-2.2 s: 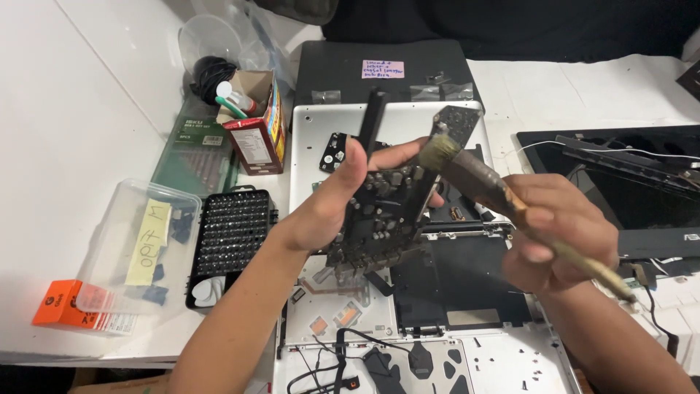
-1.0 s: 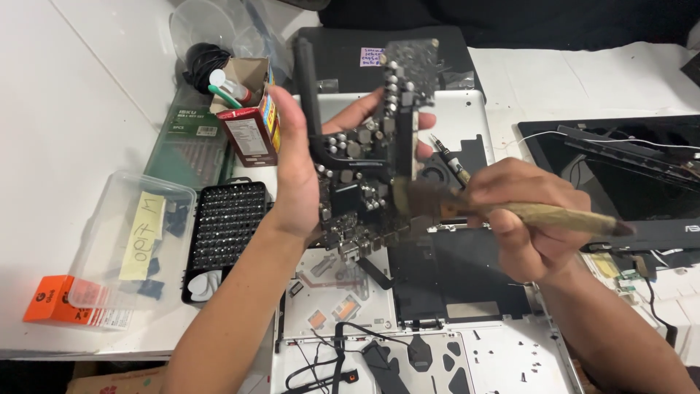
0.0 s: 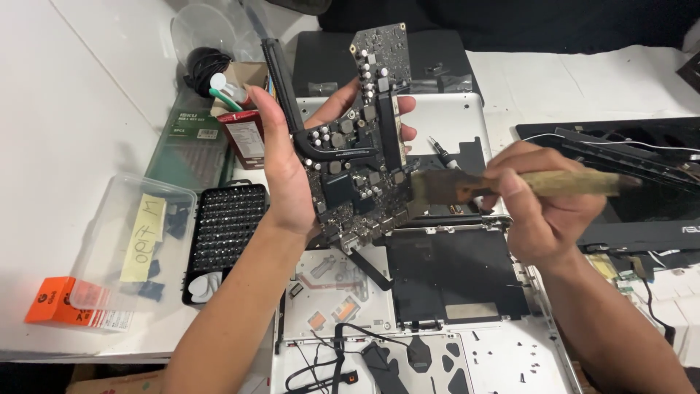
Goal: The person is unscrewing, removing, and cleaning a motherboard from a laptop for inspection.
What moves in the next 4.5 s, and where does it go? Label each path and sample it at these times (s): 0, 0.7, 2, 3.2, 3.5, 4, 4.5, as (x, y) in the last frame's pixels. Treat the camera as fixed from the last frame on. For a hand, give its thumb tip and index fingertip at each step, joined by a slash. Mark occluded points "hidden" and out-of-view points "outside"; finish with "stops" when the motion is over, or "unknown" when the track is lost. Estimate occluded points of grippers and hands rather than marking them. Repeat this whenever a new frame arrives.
black laptop motherboard: (355, 153) (364, 163) (388, 182) (383, 185) (389, 188) (385, 183) (381, 181)
wooden-handled paintbrush: (516, 185) (528, 200) (550, 153) (573, 152) (552, 167) (546, 132) (515, 183)
left hand: (251, 93)/(386, 74) (268, 97)/(400, 94) (324, 111)/(440, 130) (312, 106)/(436, 126) (323, 113)/(442, 134) (303, 112)/(427, 123) (304, 114)/(426, 124)
right hand: (511, 172)/(498, 182) (542, 201)/(526, 192) (568, 173)/(557, 141) (588, 160)/(567, 132) (562, 180)/(544, 146) (533, 107)/(545, 155) (496, 153)/(541, 175)

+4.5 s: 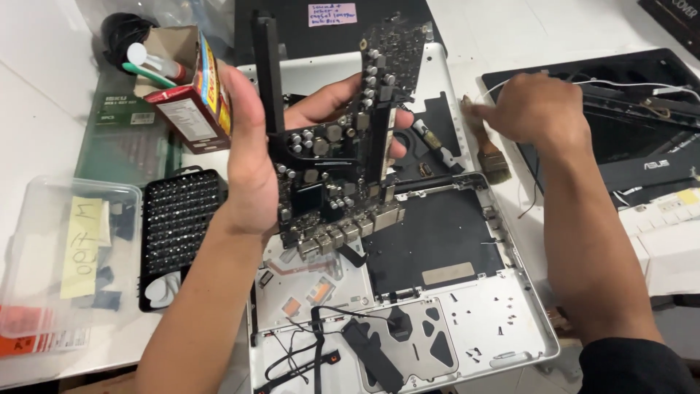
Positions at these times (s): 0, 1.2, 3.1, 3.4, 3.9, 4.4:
black laptop motherboard: (337, 153) (335, 83) (473, 7) (444, 25) (420, 24) (414, 20)
left hand: (227, 81)/(382, 80) (217, 67)/(299, 59) outside (358, 55)/(340, 32) (313, 51)/(308, 46) (312, 30)/outside
right hand: (464, 107)/(511, 126) (419, 127)/(418, 109) (534, 28)/(524, 32) (510, 33)/(501, 48) (473, 63)/(466, 69) (410, 116)/(450, 71)

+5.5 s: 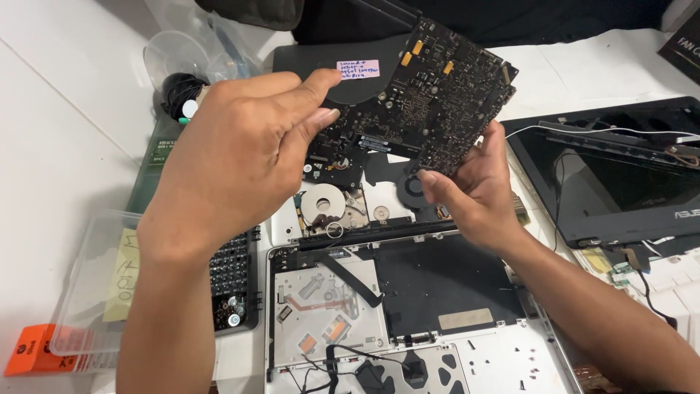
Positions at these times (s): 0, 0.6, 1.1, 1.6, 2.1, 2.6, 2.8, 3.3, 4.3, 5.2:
black laptop motherboard: (427, 93) (451, 113) (503, 188) (498, 266) (488, 267) (483, 272) (479, 274) stops
left hand: (325, 114)/(341, 72) (332, 124)/(329, 92) (412, 220)/(403, 218) (419, 334)/(414, 305) (400, 323)/(432, 272) (408, 329)/(427, 279) (411, 329)/(426, 279) (410, 324)/(415, 282) unknown
right hand: (423, 174)/(460, 136) (457, 160)/(478, 135) (563, 167)/(542, 148) (540, 238)/(536, 230) (531, 243)/(529, 233) (526, 248)/(530, 254) (530, 249)/(525, 245) (535, 252)/(532, 258) (515, 245)/(531, 235) (520, 252)/(521, 238)

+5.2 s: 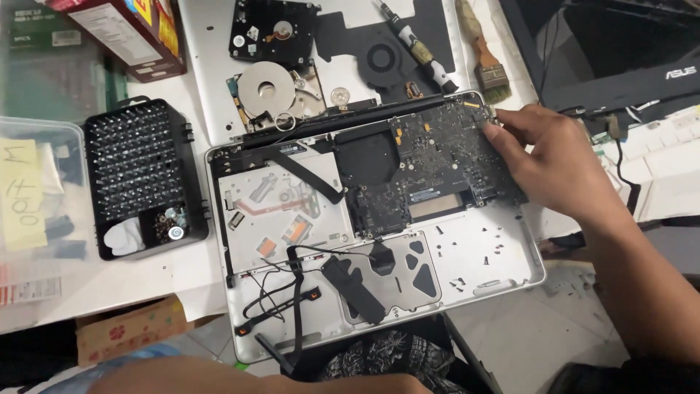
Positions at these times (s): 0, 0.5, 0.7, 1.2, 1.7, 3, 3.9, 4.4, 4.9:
black laptop motherboard: (437, 159) (439, 160) (434, 167) (440, 160) (491, 110) outside outside outside outside
right hand: (488, 130)/(491, 115) (491, 129)/(498, 121) (500, 135)/(500, 130) (506, 161)/(505, 151) (580, 130)/(538, 94) (402, 14)/outside (379, 58)/outside (388, 13)/(414, 23) (395, 19)/(426, 29)

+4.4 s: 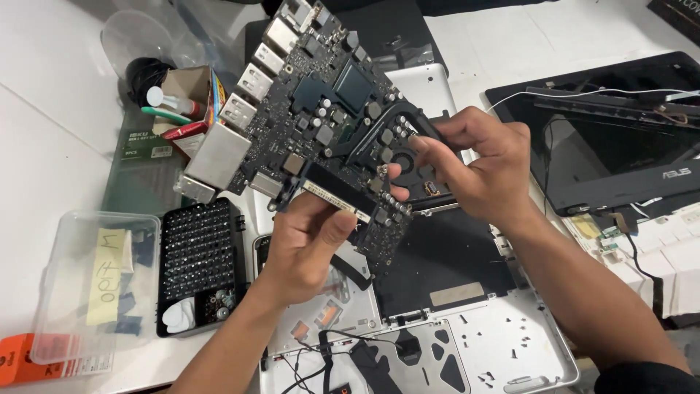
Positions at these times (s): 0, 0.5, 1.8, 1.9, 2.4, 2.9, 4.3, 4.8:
black laptop motherboard: (312, 131) (309, 128) (318, 126) (329, 124) (338, 134) (337, 131) (346, 136) (322, 118)
left hand: (355, 215)/(384, 181) (349, 216)/(386, 189) (343, 210)/(381, 182) (349, 213)/(386, 185) (359, 220)/(397, 190) (347, 216)/(393, 189) (362, 224)/(403, 201) (325, 197)/(359, 168)
right hand: (415, 140)/(434, 146) (420, 144)/(444, 149) (442, 138)/(454, 152) (451, 136)/(452, 154) (456, 129)/(466, 160) (463, 129)/(464, 162) (459, 127)/(454, 138) (452, 165)/(450, 130)

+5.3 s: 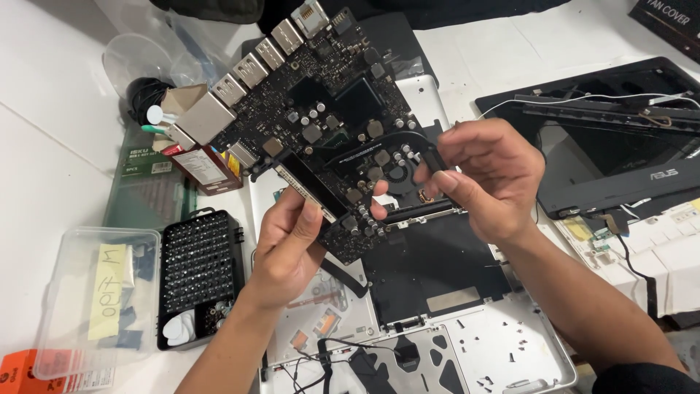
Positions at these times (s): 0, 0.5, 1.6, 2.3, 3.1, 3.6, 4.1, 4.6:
black laptop motherboard: (310, 129) (310, 129) (401, 154) (473, 217) (445, 261) (445, 261) (445, 259) (443, 253)
left hand: (318, 208)/(346, 186) (318, 208)/(350, 174) (367, 220)/(343, 154) (381, 283)/(377, 244) (345, 308)/(366, 298) (351, 310)/(375, 301) (372, 318)/(376, 309) (377, 320)/(378, 308)
right hand: (438, 170)/(443, 144) (433, 165)/(436, 148) (487, 130)/(444, 95) (501, 172)/(498, 163) (495, 219)/(495, 205) (477, 231)/(486, 201) (473, 223)/(484, 201) (467, 214)/(477, 195)

